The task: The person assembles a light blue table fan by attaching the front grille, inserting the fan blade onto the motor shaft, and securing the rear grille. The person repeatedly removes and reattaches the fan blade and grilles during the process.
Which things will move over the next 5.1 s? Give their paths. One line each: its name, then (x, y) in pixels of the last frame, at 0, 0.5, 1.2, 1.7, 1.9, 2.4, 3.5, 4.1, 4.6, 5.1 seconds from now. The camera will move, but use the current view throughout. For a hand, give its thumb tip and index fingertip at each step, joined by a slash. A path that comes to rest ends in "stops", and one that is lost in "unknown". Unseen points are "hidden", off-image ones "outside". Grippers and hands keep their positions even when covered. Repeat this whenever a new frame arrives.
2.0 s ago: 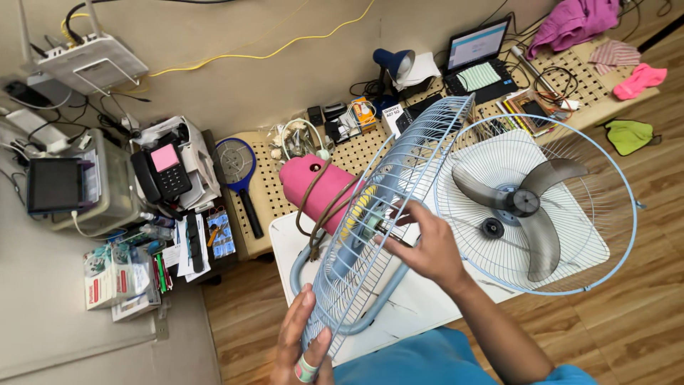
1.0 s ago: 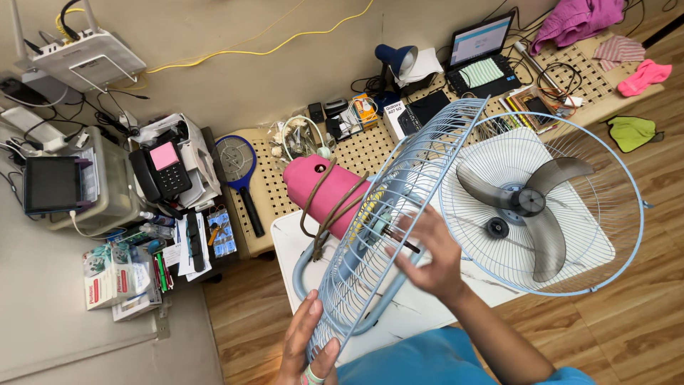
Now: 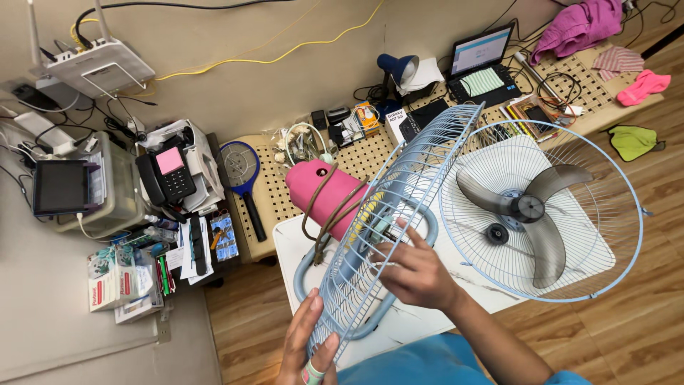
mint green plastic lock nut: (383, 226) (380, 229) (380, 228) (380, 230) (377, 232) (382, 233) (383, 234) (383, 236) (386, 237) (435, 254)
left hand: (333, 334)/(339, 333) (330, 333)/(338, 332) (323, 334)/(332, 330) (330, 341)/(335, 332) (331, 344)/(335, 333) (335, 345)/(336, 334) (331, 347)/(335, 337) (332, 349)/(335, 334) (331, 348)/(333, 333) (313, 349)/(313, 335)
right hand: (379, 274)/(376, 271) (375, 248)/(389, 215) (374, 247)/(391, 220) (380, 258)/(379, 250) (378, 252)/(397, 221) (383, 248)/(378, 236) (378, 257)/(383, 232) (376, 259)/(401, 222) (378, 258)/(386, 233) (423, 264)/(449, 243)

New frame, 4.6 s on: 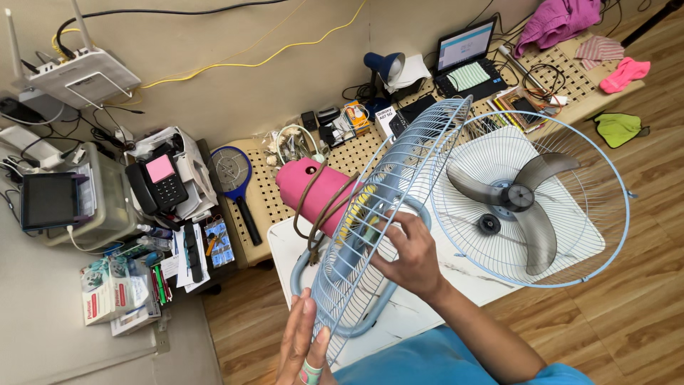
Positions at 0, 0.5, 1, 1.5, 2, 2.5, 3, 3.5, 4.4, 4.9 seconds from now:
light blue rear fan grille: (369, 218) (368, 217) (359, 222) (368, 223) (368, 223) (369, 224) (397, 232) (480, 211) (518, 195) (515, 197)
mint green plastic lock nut: (377, 227) (426, 241) (493, 241) stops
left hand: (328, 337)/(328, 321) (311, 341)/(310, 327) (279, 333)/(270, 307) (301, 340)/(301, 330) (314, 342)/(312, 333) (314, 348)/(313, 334) (354, 377)/(340, 349) (434, 341)/(420, 295) (455, 228)/(438, 194) (454, 231)/(433, 198)
right hand: (371, 248)/(377, 222) (415, 251)/(440, 230) (484, 248)/(503, 232) (480, 253)/(499, 239) (423, 227)/(423, 218) (415, 228)/(408, 223) (436, 234)/(429, 229) (546, 209)/(538, 204) (628, 201)/(629, 199) (624, 199)/(624, 196)

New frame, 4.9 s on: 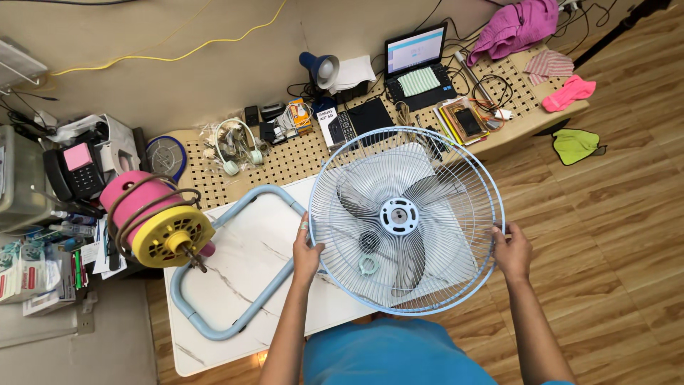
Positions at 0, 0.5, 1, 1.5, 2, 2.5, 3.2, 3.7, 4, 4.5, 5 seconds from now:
light blue rear fan grille: (399, 216) (398, 215) (397, 208) (397, 208) (397, 208) (397, 208) (397, 208) (395, 214) (396, 215) (396, 214) (382, 196)
left hand: (323, 246)/(307, 212) (325, 243)/(307, 213) (284, 257)/(274, 240) (156, 282)/(126, 266) (139, 286)/(115, 270) (207, 276)/(165, 264) (284, 274)/(258, 239) (314, 250)/(282, 221) (315, 241)/(284, 213) (312, 244)/(297, 209) (281, 243)/(261, 215)
right hand: (494, 227)/(497, 223) (497, 221)/(505, 224) (404, 193)/(407, 193) (188, 258)/(172, 222) (189, 207)/(201, 196) (243, 227)/(239, 231) (285, 250)/(269, 256) (475, 222)/(497, 203) (487, 227)/(501, 210) (489, 223)/(501, 208) (477, 220)/(489, 203)

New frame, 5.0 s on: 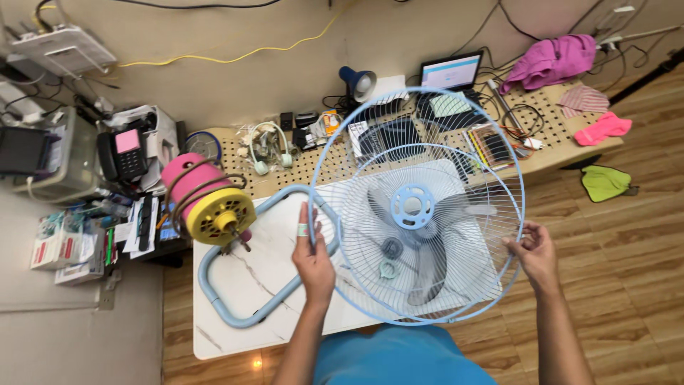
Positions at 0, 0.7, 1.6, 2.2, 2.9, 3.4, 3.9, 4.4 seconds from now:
light blue rear fan grille: (411, 205) (298, 220) (258, 230) (250, 218) (251, 214) (268, 209) (258, 211) (259, 212)
left hand: (320, 234)/(305, 205) (163, 312)/(138, 295) (83, 330)/(57, 320) (77, 309)/(53, 295) (84, 300)/(65, 283) (82, 294)/(47, 289) (227, 234)/(214, 216) (221, 233)/(226, 213)
right hand: (505, 239)/(519, 223) (389, 227)/(394, 217) (337, 242)/(344, 233) (327, 232)/(334, 224) (324, 229)/(332, 222) (318, 222)/(326, 215) (313, 219)/(321, 212) (318, 217)/(322, 207)

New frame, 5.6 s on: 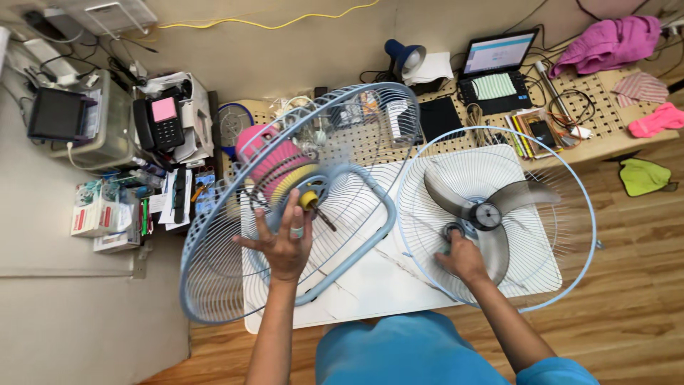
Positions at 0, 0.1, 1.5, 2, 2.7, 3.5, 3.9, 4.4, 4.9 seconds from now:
left hand: (310, 207)/(298, 205) (309, 207)/(297, 205) (311, 219)/(302, 230) (308, 217)/(300, 228) (307, 214)/(296, 226) (309, 214)/(296, 225) (310, 216)/(296, 225) (306, 215)/(293, 226) (306, 216)/(290, 223)
right hand: (436, 255)/(453, 240) (432, 251)/(449, 236) (294, 217)/(300, 198) (289, 217)/(305, 195) (290, 210)/(313, 189) (291, 205)/(314, 193) (287, 211)/(309, 191) (327, 207)/(310, 192) (336, 209)/(319, 190)

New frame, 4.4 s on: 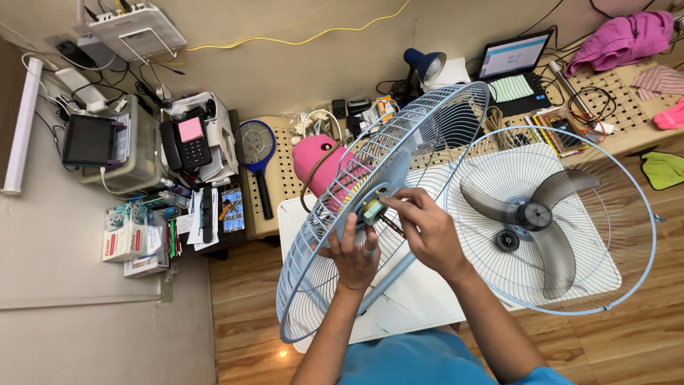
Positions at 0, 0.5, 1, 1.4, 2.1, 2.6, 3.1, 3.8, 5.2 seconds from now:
right hand: (405, 213)/(389, 199) (411, 215)/(394, 197) (405, 211)/(396, 198) (377, 211)/(389, 201) (374, 222)/(389, 195) (388, 201)/(391, 213) (375, 214)/(390, 197) (390, 195)/(388, 208) (378, 201)/(387, 199)

